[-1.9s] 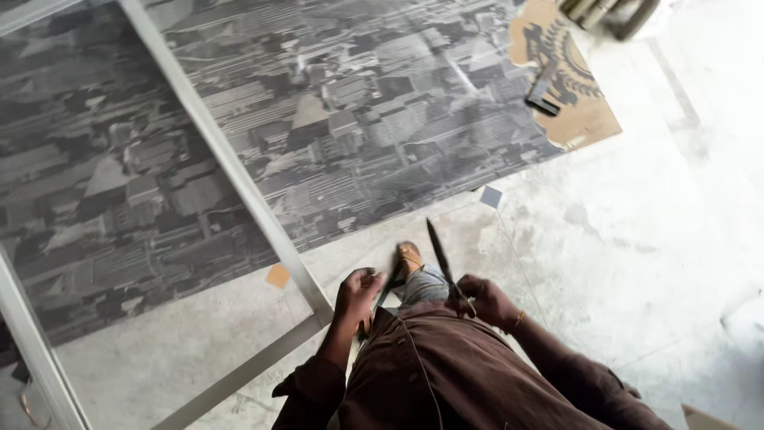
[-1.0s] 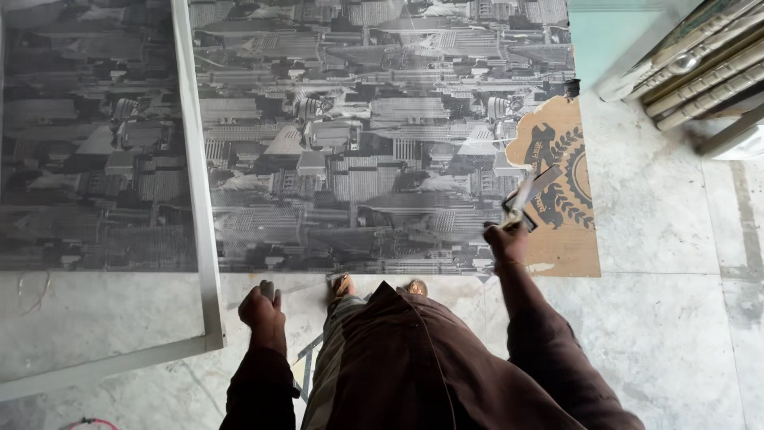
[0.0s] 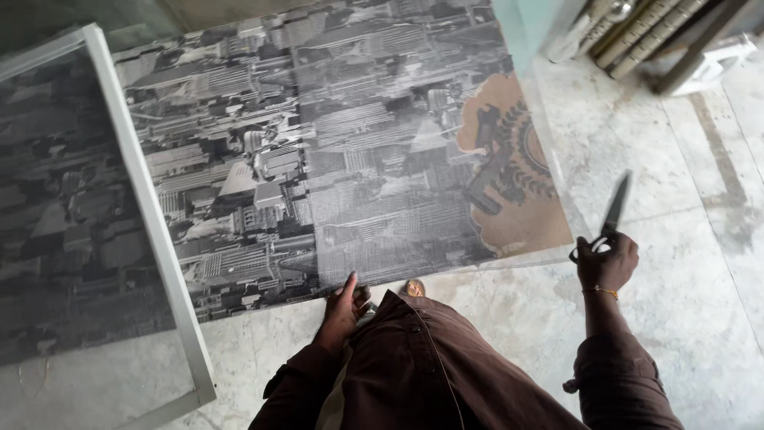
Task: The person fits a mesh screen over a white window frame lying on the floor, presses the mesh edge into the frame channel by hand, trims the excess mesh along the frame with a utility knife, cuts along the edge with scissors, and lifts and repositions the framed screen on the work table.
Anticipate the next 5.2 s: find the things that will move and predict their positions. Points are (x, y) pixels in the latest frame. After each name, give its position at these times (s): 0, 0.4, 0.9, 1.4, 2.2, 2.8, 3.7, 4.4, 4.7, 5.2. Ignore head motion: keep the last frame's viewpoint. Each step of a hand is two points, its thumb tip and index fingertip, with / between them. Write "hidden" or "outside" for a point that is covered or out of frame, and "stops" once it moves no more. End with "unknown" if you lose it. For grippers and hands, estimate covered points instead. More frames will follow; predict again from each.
large brass-handled scissors: (609, 222) (468, 181) (440, 185) (385, 238) hidden hidden hidden hidden hidden hidden
white window frame with mesh screen: (66, 245) (66, 245) (66, 245) outside outside outside outside outside (100, 201) (100, 205)
left hand: (354, 273)/(359, 279) (332, 311)/(339, 317) (195, 407)/(225, 376) (162, 429)/(185, 405) outside outside outside outside outside outside
right hand: (579, 237)/(603, 234) (476, 203)/(483, 180) (454, 192)/(464, 177) (243, 330)/(243, 311) (122, 188)/(128, 199) (235, 239)/(222, 240) (214, 293)/(222, 294) (215, 286)/(222, 293) (210, 287)/(220, 296) (205, 286)/(220, 291)

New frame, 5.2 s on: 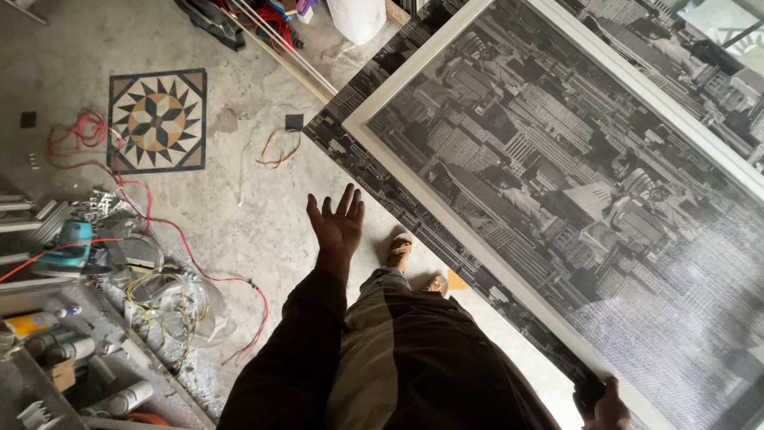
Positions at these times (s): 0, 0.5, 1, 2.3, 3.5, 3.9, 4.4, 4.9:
white window frame with mesh screen: (585, 197) (584, 207) (529, 137) (529, 145) stops
left hand: (308, 198)/(327, 197) (342, 169)/(359, 180) (361, 145)/(371, 127) (369, 139)/(376, 125) (365, 164)/(373, 143) (373, 158)/(381, 144) (368, 177)/(387, 154) (381, 185)/(397, 167)
right hand: (617, 374)/(597, 371) (577, 360)/(556, 358) (387, 195)/(399, 183) (371, 152)/(377, 155) (376, 150)/(380, 153) (377, 160)/(384, 156) (384, 162)/(389, 164) (394, 167)/(398, 170)

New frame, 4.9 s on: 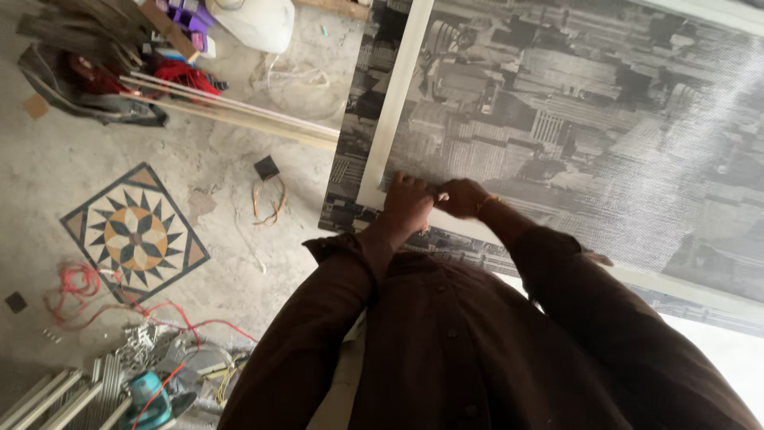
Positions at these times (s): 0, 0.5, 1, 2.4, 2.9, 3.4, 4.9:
left hand: (424, 224)/(430, 198) (440, 229)/(442, 200) (460, 228)/(469, 206) (506, 234)/(501, 227) (521, 225)/(521, 221) (544, 244)/(539, 220) (596, 238)/(590, 230)
right hand: (429, 201)/(430, 197) (443, 204)/(448, 204) (469, 215)/(469, 203) (514, 212)/(516, 202) (525, 218)/(522, 206) (536, 221)/(532, 211) (579, 240)/(577, 225)

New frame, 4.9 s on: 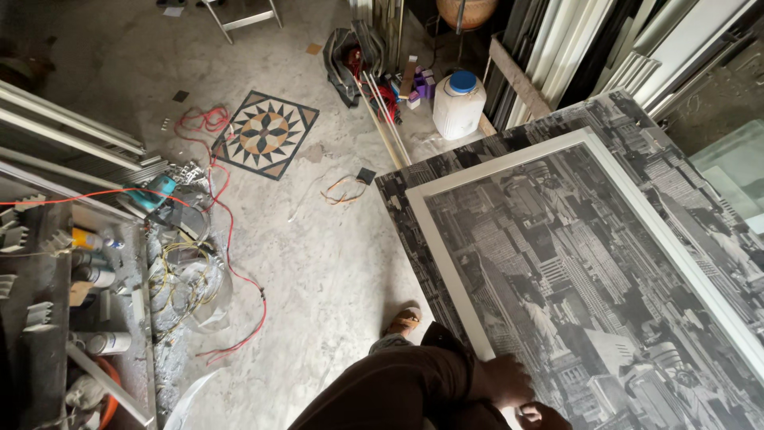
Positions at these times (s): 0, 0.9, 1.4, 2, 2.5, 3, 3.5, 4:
left hand: (519, 408)/(520, 401) outside outside outside outside outside outside outside
right hand: (505, 407)/(515, 400) outside outside outside outside outside outside outside

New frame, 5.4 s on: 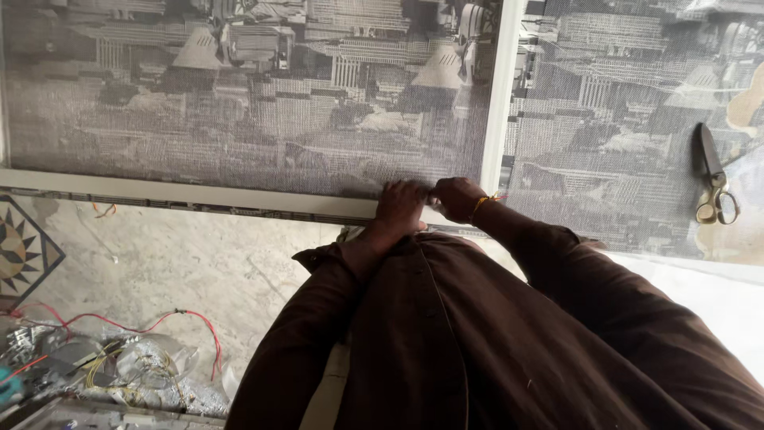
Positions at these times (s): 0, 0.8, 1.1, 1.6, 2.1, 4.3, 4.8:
metal try square with dark handle: (734, 165) (734, 165) (734, 165) (734, 165) (734, 165) hidden (544, 107)
left hand: (425, 226)/(425, 191) (443, 224)/(446, 195) (457, 228)/(460, 199) (451, 229)/(455, 200) (448, 230)/(452, 200) (382, 207)/(364, 177) (319, 212)/(279, 201)
right hand: (425, 208)/(424, 198) (449, 206)/(446, 200) (466, 206)/(461, 206) (476, 210)/(471, 206) (499, 206)/(508, 197) outside (588, 110)/(568, 110)

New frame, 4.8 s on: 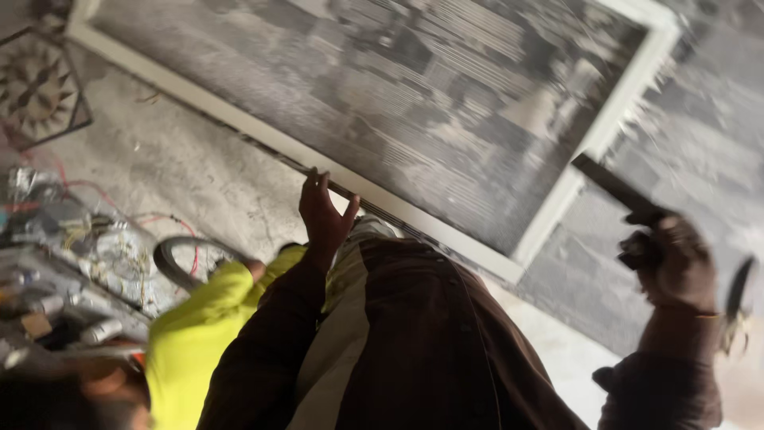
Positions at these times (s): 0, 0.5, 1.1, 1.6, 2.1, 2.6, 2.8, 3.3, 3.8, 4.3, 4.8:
metal try square with dark handle: (627, 198) (455, 161) (332, 85) (183, 12) (148, 19) (152, 23) (107, 7) (147, 23) (106, 23) (174, 37) (139, 46)
left hand: (356, 197)/(324, 170) (278, 228)/(246, 223) (180, 201)/(164, 195) outside (155, 24)/outside (151, 19)/outside (151, 17)/outside (151, 20)/outside (149, 20)/outside (130, 82)/(141, 59) (146, 63)/(146, 69)
right hand: (671, 222)/(649, 212) (474, 156)/(474, 154) (341, 70)/(349, 76) outside/(197, 2) (155, 8)/(173, 4) (158, 10)/(178, 8) (117, 17)/(132, 7) (159, 17)/(173, 15) (123, 36)/(135, 28) (184, 34)/(201, 33) (153, 47)/(168, 46)

